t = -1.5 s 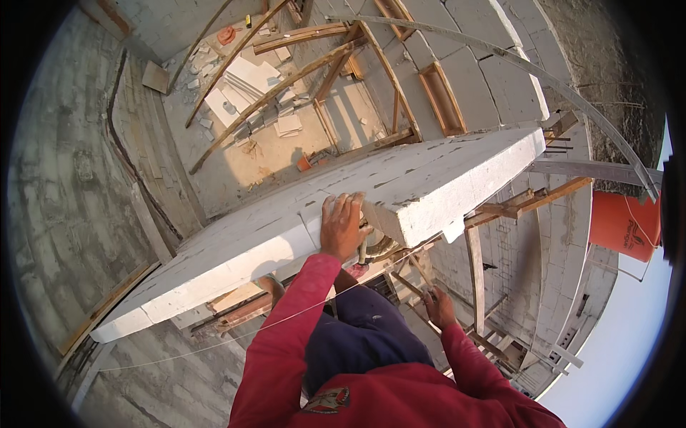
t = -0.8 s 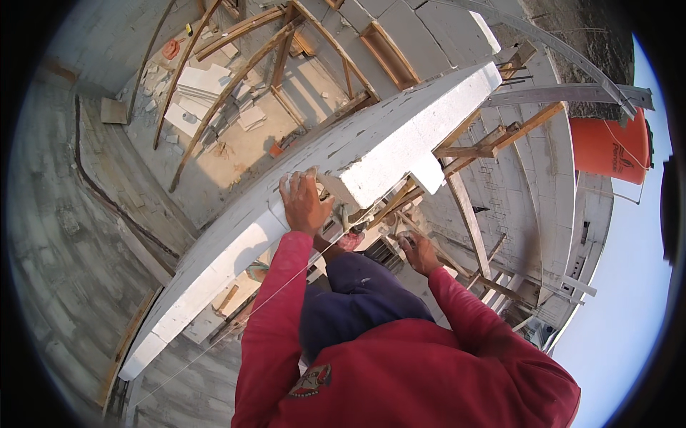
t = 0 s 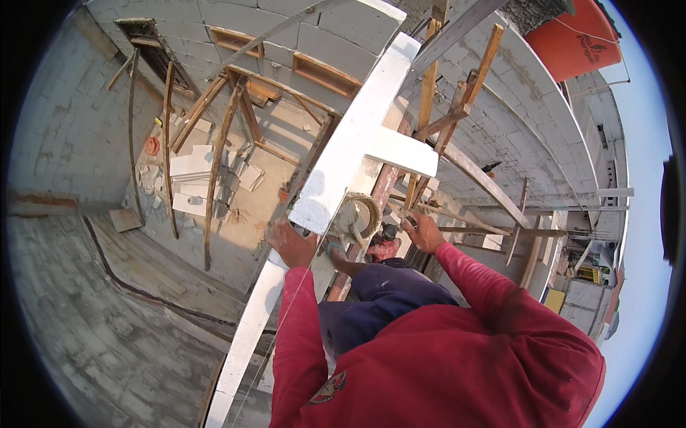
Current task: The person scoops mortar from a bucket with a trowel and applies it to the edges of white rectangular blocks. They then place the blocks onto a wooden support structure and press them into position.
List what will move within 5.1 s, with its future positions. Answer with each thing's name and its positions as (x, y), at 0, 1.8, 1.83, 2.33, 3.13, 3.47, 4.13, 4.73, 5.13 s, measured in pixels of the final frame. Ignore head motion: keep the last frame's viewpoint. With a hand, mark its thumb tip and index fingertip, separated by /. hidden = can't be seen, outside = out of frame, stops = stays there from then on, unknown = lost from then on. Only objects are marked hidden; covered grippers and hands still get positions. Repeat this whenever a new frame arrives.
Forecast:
left hand: (314, 232)/(283, 218) (315, 282)/(285, 266) (315, 289)/(287, 272) (357, 274)/(355, 260) (323, 184)/(327, 145) (321, 192)/(324, 152) (327, 302)/(323, 296) (319, 312)/(315, 308) (339, 276)/(336, 274)
right hand: (404, 221)/(407, 215) (412, 200)/(414, 201) (413, 211)/(415, 211) (394, 290)/(396, 290) (379, 276)/(380, 278) (387, 256)/(385, 257) (389, 270)/(389, 276) (376, 251)/(380, 251) (377, 244)/(381, 245)

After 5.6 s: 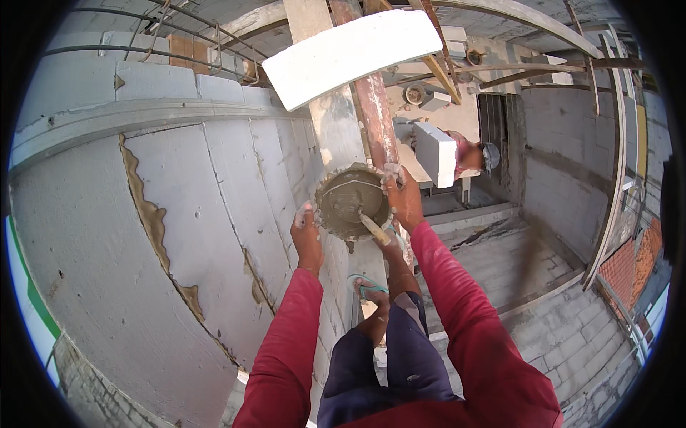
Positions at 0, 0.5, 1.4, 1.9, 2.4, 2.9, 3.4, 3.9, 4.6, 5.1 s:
white rectangular block: (352, 56) (352, 56) (341, 65) (383, 172) (402, 343) (374, 331) (376, 293) (375, 277) (384, 249) (388, 239)
left hand: (308, 209)/(312, 204) (289, 101)/(288, 108) (328, 92)/(318, 92) (376, 265)/(327, 240) (395, 417)/(358, 403) (374, 388)/(345, 380) (366, 348)/(349, 338) (351, 334)/(343, 324) (353, 301)/(351, 293) (340, 294)/(340, 290)
right hand: (388, 177)/(388, 170) (373, 144)/(372, 134) (366, 72)/(356, 71) (425, 198)/(398, 185) (416, 364)/(397, 332) (402, 337)/(385, 328) (396, 308)/(396, 298) (379, 303)/(384, 293) (386, 278)/(387, 273) (367, 229)/(379, 217)

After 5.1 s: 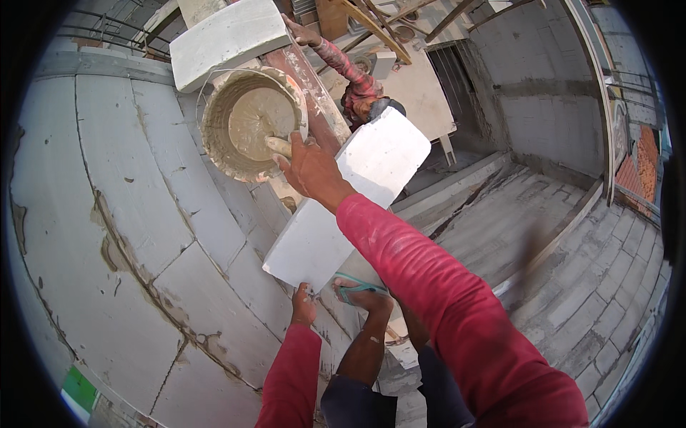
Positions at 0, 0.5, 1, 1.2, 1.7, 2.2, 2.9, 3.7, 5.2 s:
wooden-handled trowel: (274, 142) (286, 139) (275, 149) (294, 169) (304, 161) (280, 185) (189, 292) (105, 406) (292, 147)
left hand: (309, 285)/(311, 280) (328, 357)/(317, 342) (353, 386)/(332, 373) (357, 382)/(336, 368) (370, 380)/(354, 368) (382, 377)/(366, 366) (385, 376)/(370, 368) (389, 373)/(374, 363) (377, 380)/(366, 373)
right hand: (282, 157)/(299, 140) (303, 176)/(301, 165) (305, 184)/(307, 168) (311, 190)/(320, 171) (325, 205)/(335, 185) (313, 245)/(311, 238) (232, 299)/(201, 282) unknown

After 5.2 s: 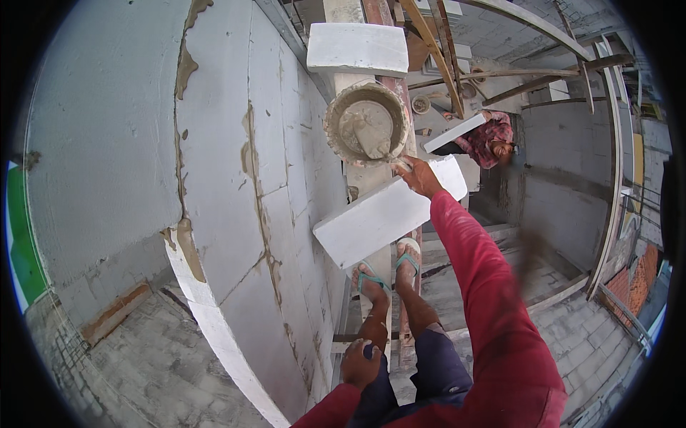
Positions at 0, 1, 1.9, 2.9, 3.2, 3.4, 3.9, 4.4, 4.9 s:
wooden-handled trowel: (384, 153) (392, 151) (357, 204) (238, 259) (393, 185) (391, 137) (388, 146) (306, 251) (225, 300)
left hand: (376, 349)/(366, 342) (371, 348)/(363, 340) (377, 347)/(366, 340) (380, 348)/(368, 341) (378, 349)/(368, 341) (375, 350)/(365, 342) (369, 349)/(359, 342) (362, 372)/(356, 365) (344, 409)/(342, 403)
right hand: (391, 169)/(398, 162) (399, 169)/(403, 162) (383, 235)/(374, 234) (294, 288)/(299, 266) (410, 209)/(417, 192) (401, 147)/(409, 140) (404, 155)/(413, 146) (361, 261)/(364, 219) (254, 292)/(239, 281)

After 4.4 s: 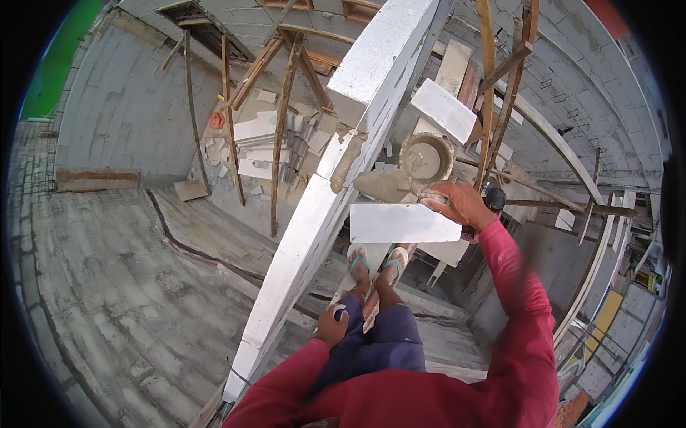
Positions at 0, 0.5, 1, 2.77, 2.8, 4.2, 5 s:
wooden-handled trowel: (399, 189) (337, 189) (363, 155) (354, 195) (353, 196) (337, 224) (335, 222)
left hand: (345, 312)/(341, 306) (307, 345)/(305, 340) (298, 352)/(297, 347) (287, 348)/(288, 343) (287, 348)/(288, 343) (276, 356)/(275, 351) (276, 361)/(275, 355)
right hand: (427, 202)/(431, 190) (368, 191)/(360, 182) (374, 190)/(377, 179) (355, 226)/(361, 222) (354, 225)/(360, 220) (348, 243)/(353, 239) (343, 245)/(347, 229)

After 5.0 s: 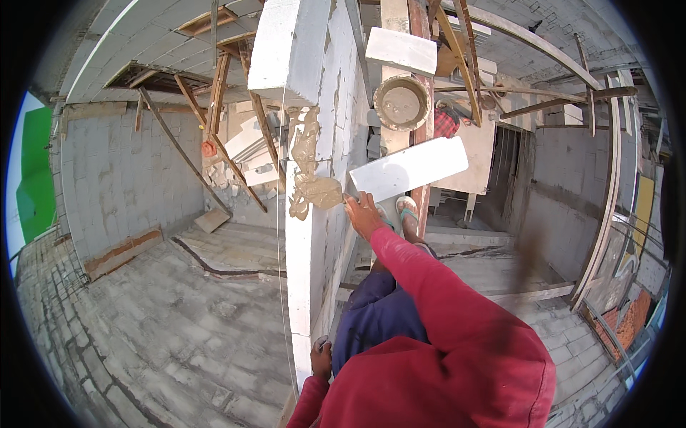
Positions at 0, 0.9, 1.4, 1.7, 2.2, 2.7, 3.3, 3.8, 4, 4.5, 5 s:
wooden-handled trowel: (332, 195) (399, 113) (399, 124) (378, 168) (320, 158) (301, 206) (404, 135) (417, 111) (407, 117) (416, 134) (309, 197)
left hand: (329, 342)/(328, 337) (333, 339)/(332, 339) (320, 324)/(319, 321) (330, 326)/(330, 321) (362, 350)/(364, 348) (370, 348)/(370, 344) (368, 362)/(370, 359) (362, 356)/(361, 356) (359, 354)/(358, 354) (364, 353)/(365, 349) (372, 346)/(373, 343)
right hand: (348, 213)/(346, 196) (399, 120)/(404, 121) (404, 143)/(408, 138) (399, 193)/(397, 179) (358, 165)/(348, 157) (332, 202)/(324, 194) (416, 151)/(424, 142) (421, 117)/(425, 120) (410, 123)/(418, 124) (429, 143)/(431, 137) (338, 187)/(331, 178)

